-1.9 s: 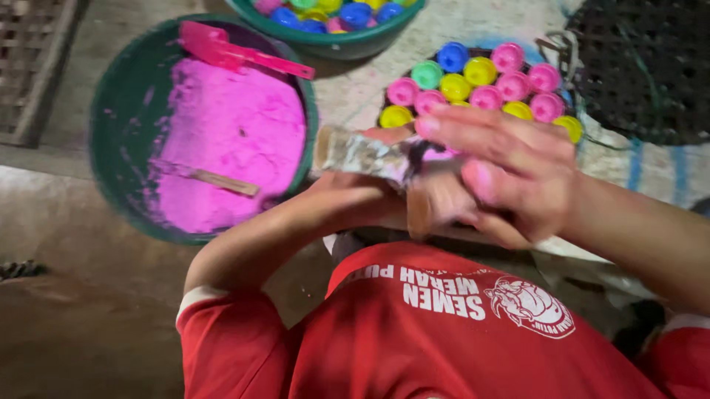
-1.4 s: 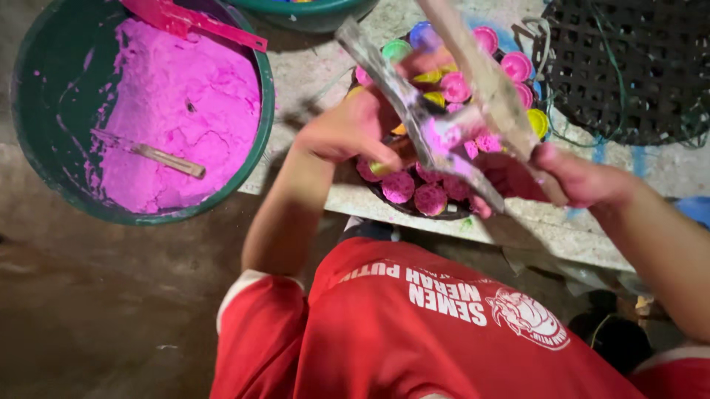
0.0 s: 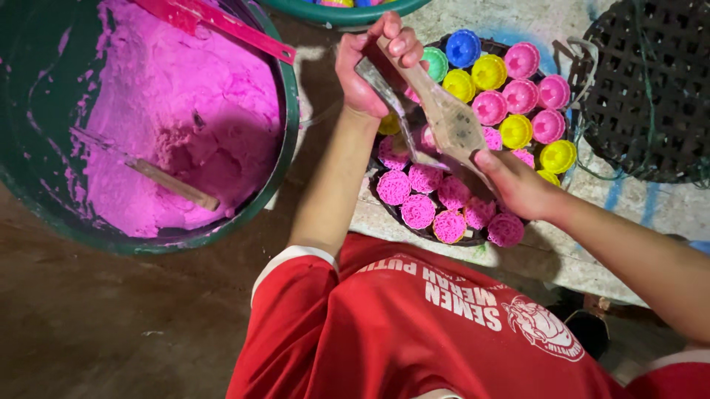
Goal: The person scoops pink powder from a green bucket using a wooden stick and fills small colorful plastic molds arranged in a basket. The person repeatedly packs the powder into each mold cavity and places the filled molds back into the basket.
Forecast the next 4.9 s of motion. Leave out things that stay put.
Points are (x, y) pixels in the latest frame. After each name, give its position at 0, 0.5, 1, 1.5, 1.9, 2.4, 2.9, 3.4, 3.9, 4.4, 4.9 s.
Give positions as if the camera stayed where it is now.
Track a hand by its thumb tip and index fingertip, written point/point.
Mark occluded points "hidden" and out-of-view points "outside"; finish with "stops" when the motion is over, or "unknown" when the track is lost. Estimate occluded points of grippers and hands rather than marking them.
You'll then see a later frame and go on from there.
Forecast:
wooden dough press with brass nozzle: (442, 120) (452, 116) (491, 104) (482, 124) (471, 118) (465, 117) (465, 116) (476, 106) (504, 101) (497, 107) (482, 107)
left hand: (368, 32)/(385, 39) (378, 45)/(400, 70) (382, 154)/(388, 123) (411, 22)/(432, 43) (403, 32)/(415, 50) (408, 27)/(418, 44) (410, 14)/(418, 34) (428, 9)/(442, 24) (418, 119)/(433, 102) (463, 26)/(463, 49) (444, 38)/(442, 59)
right hand: (485, 152)/(471, 176) (498, 148)/(468, 154) (527, 147)/(485, 163) (518, 140)/(493, 169) (502, 139)/(492, 152) (498, 139)/(491, 164) (497, 131)/(494, 157) (505, 131)/(501, 156) (526, 133)/(504, 154) (528, 119)/(516, 159) (508, 121)/(509, 144)

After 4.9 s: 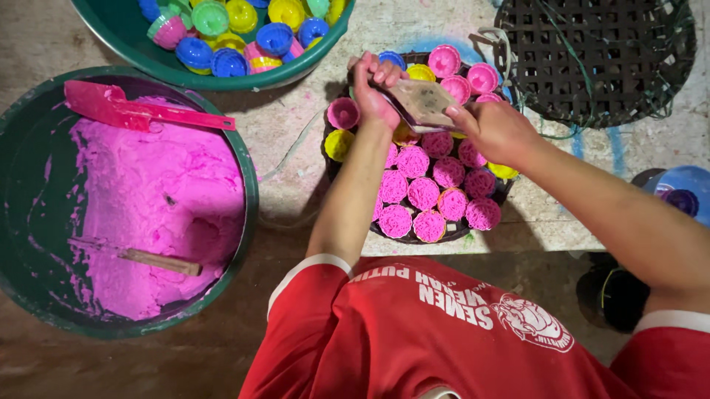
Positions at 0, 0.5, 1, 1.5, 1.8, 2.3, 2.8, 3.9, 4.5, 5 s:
wooden dough press with brass nozzle: (424, 104) (435, 102) (438, 93) (478, 87) (373, 285) outside outside outside outside outside
wooden-handled spatula: (135, 255) (135, 255) (135, 255) (135, 255) (135, 255) (135, 255) hidden hidden (127, 238) (21, 200)
left hand: (365, 53)/(371, 71) (382, 50)/(383, 68) (381, 86)/(409, 99) (408, 147)/(398, 92) (446, 317)/(468, 273) outside outside (4, 313)/outside outside (24, 285)/outside
right hand: (450, 112)/(465, 130) (461, 108)/(476, 125) (472, 106)/(473, 124) (505, 125)/(498, 131) (472, 344)/(505, 262) outside (77, 287)/(22, 313) (166, 229)/(144, 213) (145, 255)/(112, 237) (24, 259)/outside

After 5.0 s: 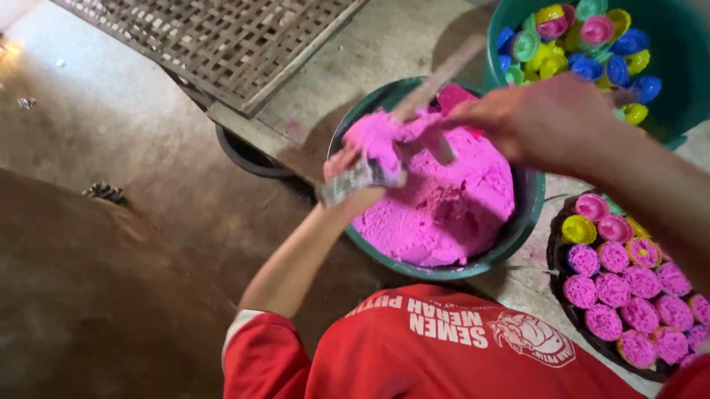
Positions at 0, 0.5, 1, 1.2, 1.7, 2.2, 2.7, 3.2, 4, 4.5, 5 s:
wooden dough press with brass nozzle: (377, 144) (377, 160) (358, 161) (380, 157) (351, 132) (356, 132) (363, 137) (375, 152) (387, 168) (381, 167) (351, 136)
wooden-handled spatula: (488, 116) (498, 140) (509, 166) (467, 178) (409, 184) (419, 193) (442, 200) (485, 173) (489, 184) (491, 193) (408, 170)
left hand: (390, 159)/(379, 125) (387, 174)/(377, 127) (363, 174)/(363, 143) (382, 183)/(382, 138) (360, 142)/(345, 117) (366, 139)/(357, 109) (356, 139)/(339, 86) (357, 139)/(355, 98) (397, 202)/(397, 165) (389, 188)/(383, 145) (365, 147)/(350, 118)
right hand: (486, 145)/(452, 124) (501, 157)/(464, 150) (508, 185)/(477, 161) (441, 191)/(422, 169) (419, 201)/(405, 167) (425, 208)/(419, 181) (452, 205)/(438, 179) (491, 180)/(477, 171) (445, 202)/(437, 185) (438, 201)/(430, 179) (421, 194)/(406, 161)

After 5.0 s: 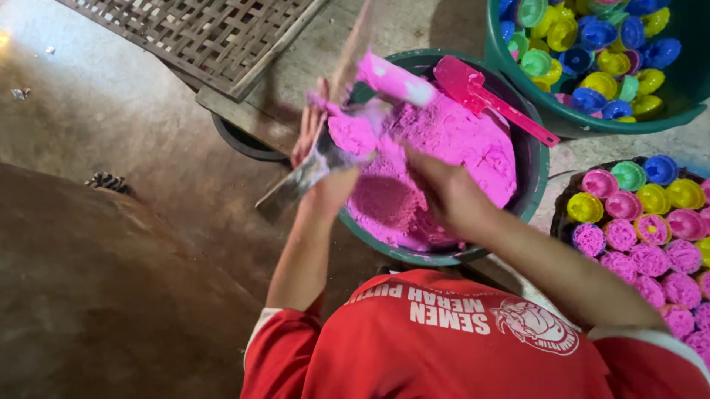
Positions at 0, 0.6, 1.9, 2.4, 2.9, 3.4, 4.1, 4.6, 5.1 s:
wooden dough press with brass nozzle: (344, 124) (333, 117) outside outside outside outside outside outside outside
wooden-handled spatula: (405, 157) (408, 187) (480, 163) stops
left hand: (359, 135)/(342, 105) (353, 133)/(318, 92) outside outside outside (695, 117)/outside outside (669, 172)/(672, 180) (617, 216)/(628, 194)
right hand: (420, 183)/(402, 148) (421, 196)/(411, 171) outside outside outside outside outside outside outside

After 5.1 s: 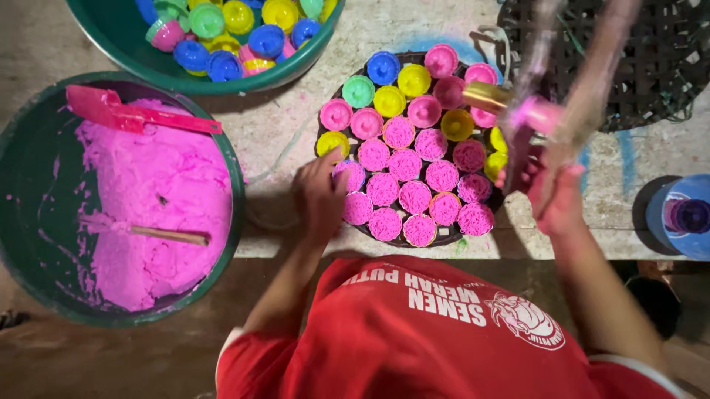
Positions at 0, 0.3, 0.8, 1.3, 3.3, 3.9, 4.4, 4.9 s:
wooden dough press with brass nozzle: (544, 116) (608, 163) (645, 89) (625, 95) (625, 95) (640, 82) (634, 61) (400, 204)
round woven tray of colorful molds: (413, 150) (413, 150) (413, 150) (407, 168) (421, 171) (418, 138) stops
left hand: (348, 172)/(340, 150) (330, 211)/(319, 192) (316, 219)/(308, 199) (282, 217)/(269, 216) unknown
right hand: (580, 170)/(520, 150) (628, 226)/(556, 191) (612, 122)/(646, 125) (512, 126)/(528, 130) (439, 302)/(413, 285) (590, 123)/(664, 75) (613, 102)/(619, 111) (462, 197)/(438, 220)

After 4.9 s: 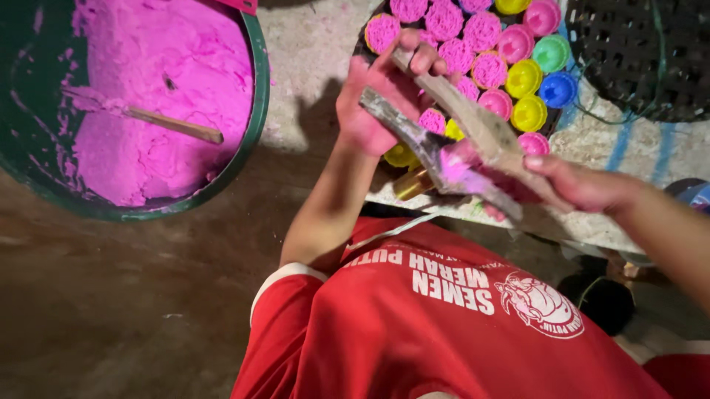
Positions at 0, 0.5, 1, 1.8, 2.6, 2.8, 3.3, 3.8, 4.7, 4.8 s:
wooden dough press with brass nozzle: (464, 146) (438, 123) (421, 121) (434, 113) (476, 98) (512, 100) (504, 95) (493, 96) (514, 101) (515, 94)
left hand: (354, 69)/(409, 43) (337, 59)/(354, 58) (329, 47)/(346, 54) (346, 35)/(364, 44) (401, 136)/(402, 108) (408, 142)/(403, 96) (449, 9)/(452, 32) (444, 19)/(446, 39) (466, 20)/(463, 38) (471, 17)/(474, 32)
right hand: (520, 157)/(476, 180) (482, 129)/(467, 164) (461, 137)/(458, 174) (471, 129)/(468, 157) (520, 129)/(500, 150) (559, 131)/(519, 155) (543, 111)/(532, 151) (520, 119)/(522, 141) (540, 121)/(540, 136) (545, 117)/(541, 130)

